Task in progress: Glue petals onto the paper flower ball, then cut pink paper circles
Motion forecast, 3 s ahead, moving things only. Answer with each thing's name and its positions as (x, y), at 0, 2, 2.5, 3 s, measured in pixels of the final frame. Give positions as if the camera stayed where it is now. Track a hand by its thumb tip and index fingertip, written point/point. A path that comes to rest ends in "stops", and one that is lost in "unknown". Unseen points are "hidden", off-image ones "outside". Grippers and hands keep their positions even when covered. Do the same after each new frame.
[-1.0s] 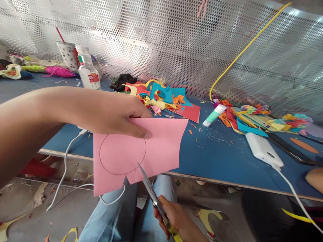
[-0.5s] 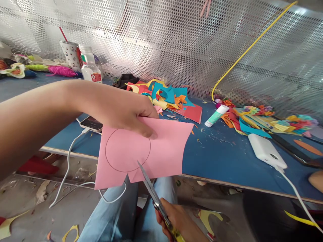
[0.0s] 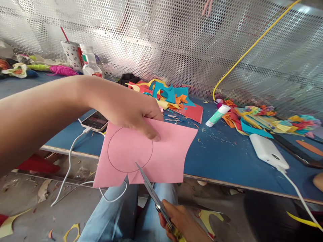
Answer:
pink paper sheet with a drawn circle: (144, 152) (151, 141) (160, 158) (156, 165)
large yellow-handled scissors: (160, 206) hidden (221, 190) (220, 192)
left hand: (158, 136)/(138, 127) (159, 123)/(139, 124) (157, 142)/(144, 147) (145, 146)/(132, 156)

